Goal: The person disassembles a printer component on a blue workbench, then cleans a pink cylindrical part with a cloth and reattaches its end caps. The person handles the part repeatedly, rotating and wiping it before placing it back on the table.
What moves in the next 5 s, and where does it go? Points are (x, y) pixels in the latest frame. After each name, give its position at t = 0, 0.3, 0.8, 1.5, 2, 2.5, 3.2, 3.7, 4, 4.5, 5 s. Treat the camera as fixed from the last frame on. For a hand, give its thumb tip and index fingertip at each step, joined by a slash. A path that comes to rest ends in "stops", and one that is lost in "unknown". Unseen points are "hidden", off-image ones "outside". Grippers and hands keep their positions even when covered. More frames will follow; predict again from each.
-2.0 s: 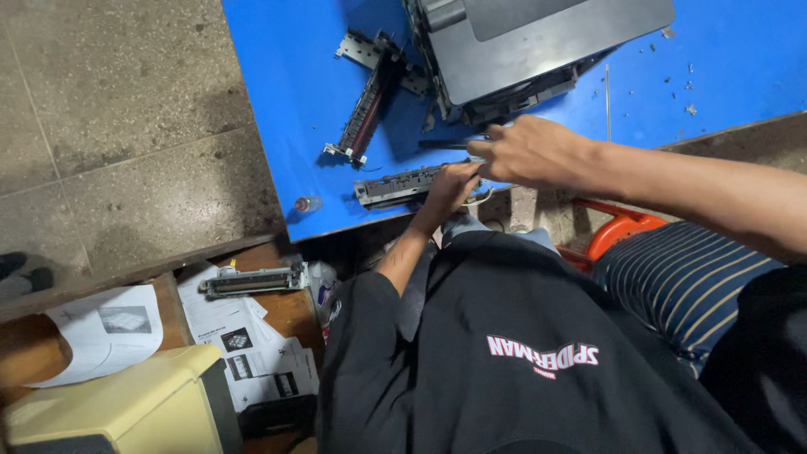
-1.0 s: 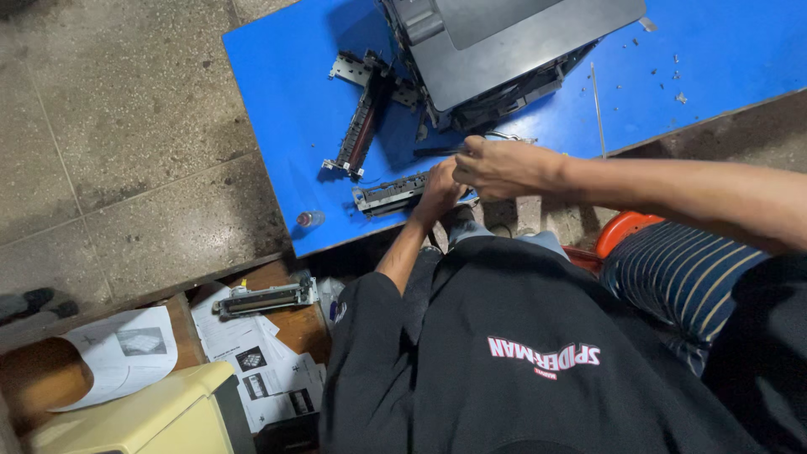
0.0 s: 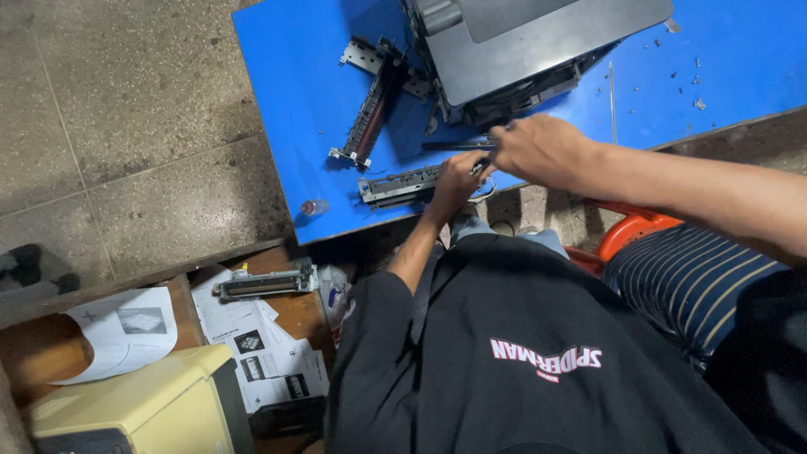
printer fuser assembly frame: (419, 184) (418, 185) (420, 184) (422, 185) (421, 187) (418, 193) (433, 185) (430, 183) (439, 179) (443, 174) (414, 176)
black-handled screwdriver: (484, 163) (487, 161) (490, 157) (495, 158) (494, 160) (523, 152) (538, 155) (544, 162) (548, 158) (556, 162) (406, 171)
left hand: (494, 168)/(489, 159) (498, 167)/(488, 160) (485, 171)/(491, 162) (489, 167)/(494, 162) (493, 171)/(489, 168) (476, 189)/(472, 160) (435, 192)/(429, 173) (433, 186)/(438, 176) (445, 180)/(447, 168) (446, 184)/(444, 172) (390, 194)/(369, 180)
right hand: (512, 156)/(522, 149) (507, 165)/(501, 133) (506, 195)/(508, 145) (520, 183)/(500, 143) (515, 184)/(492, 164) (537, 160)/(534, 134) (552, 155)/(568, 137) (560, 159)/(571, 144) (570, 157)/(583, 148) (580, 159)/(599, 141) (415, 195)/(396, 169)

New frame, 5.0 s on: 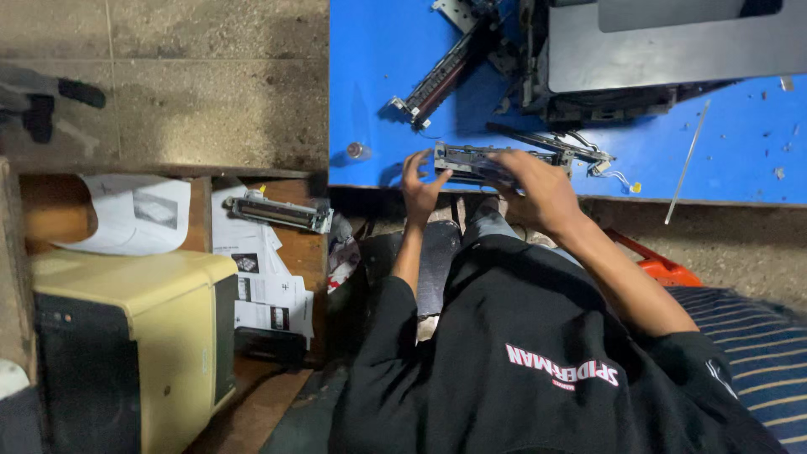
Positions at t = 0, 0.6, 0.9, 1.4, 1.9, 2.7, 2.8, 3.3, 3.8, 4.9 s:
printer fuser assembly frame: (492, 164) (489, 162) (493, 162) (528, 161) (524, 162) (512, 155) (512, 155) hidden hidden (501, 168)
black-handled screwdriver: (502, 159) (441, 155) (441, 155) hidden hidden hidden hidden hidden hidden (582, 175)
left hand: (448, 173)/(430, 152) (449, 177)/(438, 153) (448, 177)/(437, 153) (441, 165)/(439, 158) (435, 160)/(429, 158) (437, 164)/(430, 160) (435, 163)/(425, 156) (431, 170)/(431, 171) (430, 168)/(425, 164) (417, 166)/(413, 161)
right hand: (499, 186)/(496, 154) (450, 167)/(434, 139) (446, 171)/(435, 141) (434, 185)/(429, 179) (420, 178)/(423, 166) (425, 182)/(430, 174) (421, 180)/(422, 173) (423, 182)/(429, 179) (416, 174)/(417, 171) (580, 189)/(578, 166)

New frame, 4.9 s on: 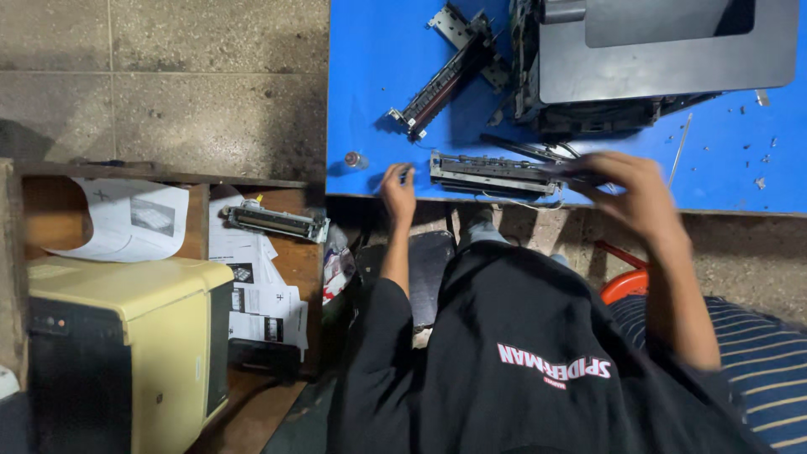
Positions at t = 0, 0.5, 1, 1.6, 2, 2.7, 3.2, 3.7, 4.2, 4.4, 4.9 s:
printer fuser assembly frame: (494, 175) (494, 175) (494, 175) (486, 171) (489, 168) (507, 167) (499, 165) (492, 164) (491, 160) (492, 160) (492, 147)
black-handled screwdriver: (577, 175) (744, 216) (670, 164) (666, 151) stops
long flat metal strip: (494, 182) (494, 182) (494, 182) (504, 180) (654, 159) (636, 150) (659, 139) (635, 144) stops
black plastic fuser cover: (492, 169) (492, 169) (492, 169) (492, 169) (494, 169) (496, 159) (435, 149) (495, 171) (491, 175) (495, 180) (444, 110)
left hand: (412, 171)/(408, 166) (423, 177)/(416, 170) (425, 171)/(424, 168) (472, 171)/(470, 164) (470, 178)/(478, 158) (471, 177)/(470, 155) (453, 177)/(445, 149) (472, 184)/(471, 164) (425, 165)/(420, 155) (427, 161)/(414, 150) (438, 153)/(411, 116)
right hand: (575, 189)/(573, 167) (758, 235)/(776, 235) (664, 180)/(685, 172) (548, 210)/(541, 188) (623, 186)/(646, 168) (609, 184)/(638, 160) (609, 178)/(631, 156) (512, 175)/(514, 166) (517, 182)/(519, 182) (523, 187)/(528, 185) (515, 189)/(517, 166)

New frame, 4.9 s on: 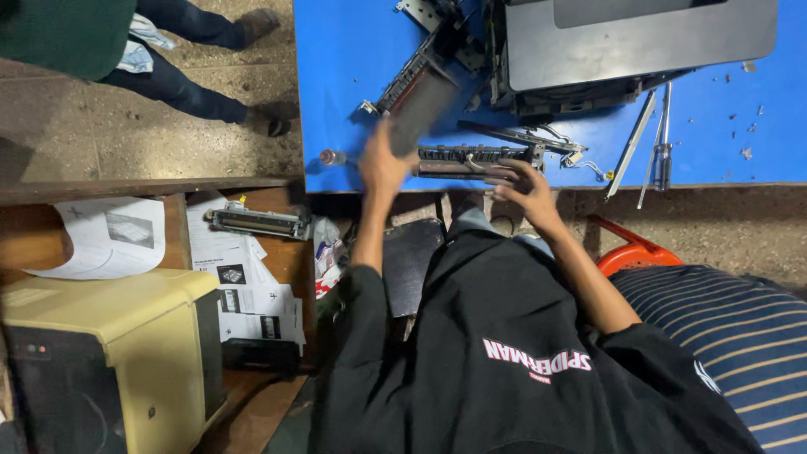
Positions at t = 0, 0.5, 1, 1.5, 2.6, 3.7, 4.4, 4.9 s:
printer fuser assembly frame: (477, 158) (477, 158) (477, 158) (462, 160) (455, 177) (478, 184) (466, 186) (467, 186)
black-handled screwdriver: (663, 144) (663, 144) (663, 144) (663, 144) (648, 153) stops
black plastic fuser cover: (422, 110) (342, 58) (355, 72) stops
pink cylindrical fuser roller: (454, 168) (454, 168) (454, 168) (454, 168) (420, 184) hidden hidden hidden
left hand: (420, 155)/(389, 118) (347, 93)/(319, 67) (433, 136)/(419, 121) (528, 172)/(526, 149) (516, 165)/(506, 140) (498, 214)/(504, 173) (506, 215)/(509, 165) (505, 220)/(512, 173)
right hand: (501, 192)/(503, 166) (510, 219)/(518, 199) (531, 193)/(543, 188) (574, 174)/(583, 162) (629, 184)/(661, 168) (510, 205)/(528, 164) (503, 187)/(513, 172) (516, 184)/(513, 163)

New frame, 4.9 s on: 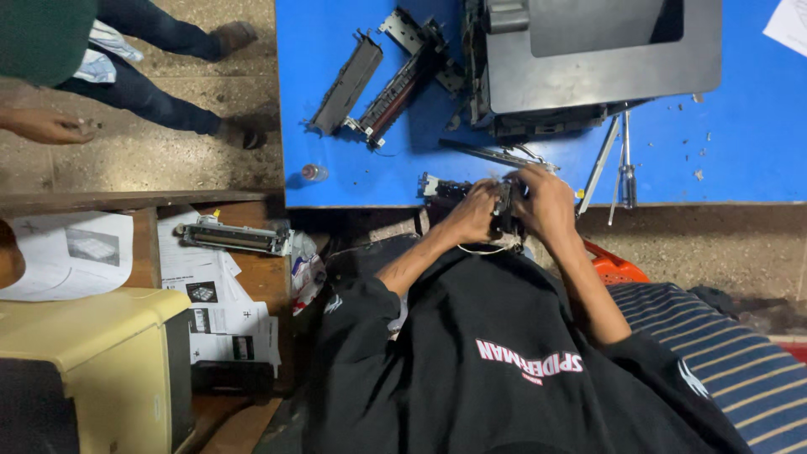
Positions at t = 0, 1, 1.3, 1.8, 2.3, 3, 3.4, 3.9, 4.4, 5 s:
printer fuser assembly frame: (469, 198) (458, 175) (455, 176) (448, 177) (463, 177) (453, 177) (454, 175) (457, 186) stops
small metal bracket: (504, 195) (509, 178) (517, 180) (541, 180) (585, 159) stops
pink cylindrical fuser roller: hidden (452, 178) (451, 181) (451, 183) (497, 184) (463, 188) (462, 188) (458, 187) (460, 178) (498, 177)
small black end cap: hidden hidden hidden hidden hidden hidden (389, 190) (389, 190) (373, 162) (380, 150)
left hand: (502, 231)/(509, 185) (502, 199)/(503, 159) (488, 197)/(505, 165) (481, 199)/(500, 164) (448, 182)/(433, 163) (409, 191)/(392, 176) (409, 195)/(385, 171) (400, 192)/(382, 177) (378, 174)/(365, 152) (381, 157)/(376, 138)
right hand: (516, 196)/(513, 176) (514, 200)/(529, 158) (518, 196)/(525, 176) (535, 185)/(544, 173) (562, 175)/(579, 162) (507, 204)/(517, 184) (504, 208)/(519, 196) (511, 198)/(509, 196) (515, 214)/(521, 201) (534, 226)/(533, 207)

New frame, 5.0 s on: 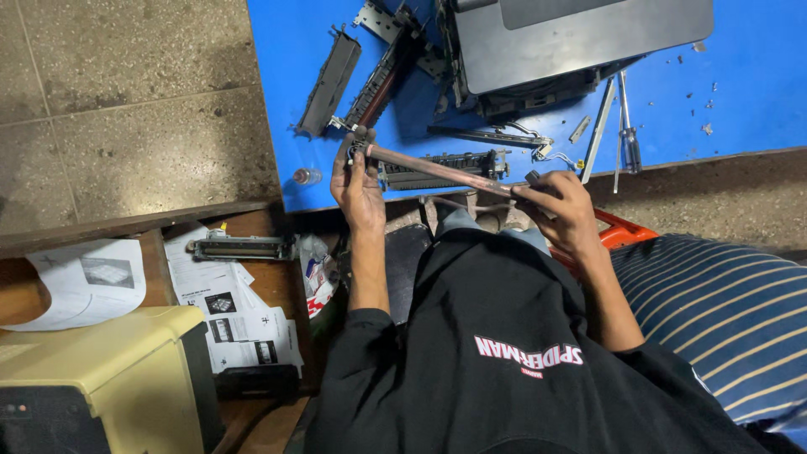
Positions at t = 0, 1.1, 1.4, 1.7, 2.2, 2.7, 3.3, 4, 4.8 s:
pink cylindrical fuser roller: (441, 172) (492, 188) (555, 205) (631, 240) (631, 270) (548, 269) (523, 261) (513, 276) (534, 275)
small black end cap: (357, 148) (411, 149) (506, 150) (642, 168) (657, 202) (552, 228) (550, 228) (582, 239) (417, 203)
left hand: (359, 154)/(351, 135) (410, 158)/(404, 125) (507, 160)/(511, 119) (618, 183)/(643, 150) (633, 212)/(654, 191) (552, 225)/(560, 216) (537, 225)/(546, 218) (575, 231)/(580, 227) (415, 203)/(417, 195)
right hand: (524, 208)/(520, 189) (560, 227)/(581, 212) (594, 253)/(617, 245) (629, 297)/(650, 298) (624, 328)/(631, 331) (556, 303)/(557, 307) (497, 302)/(503, 297) (500, 316)/(496, 312) (500, 304)/(498, 302)

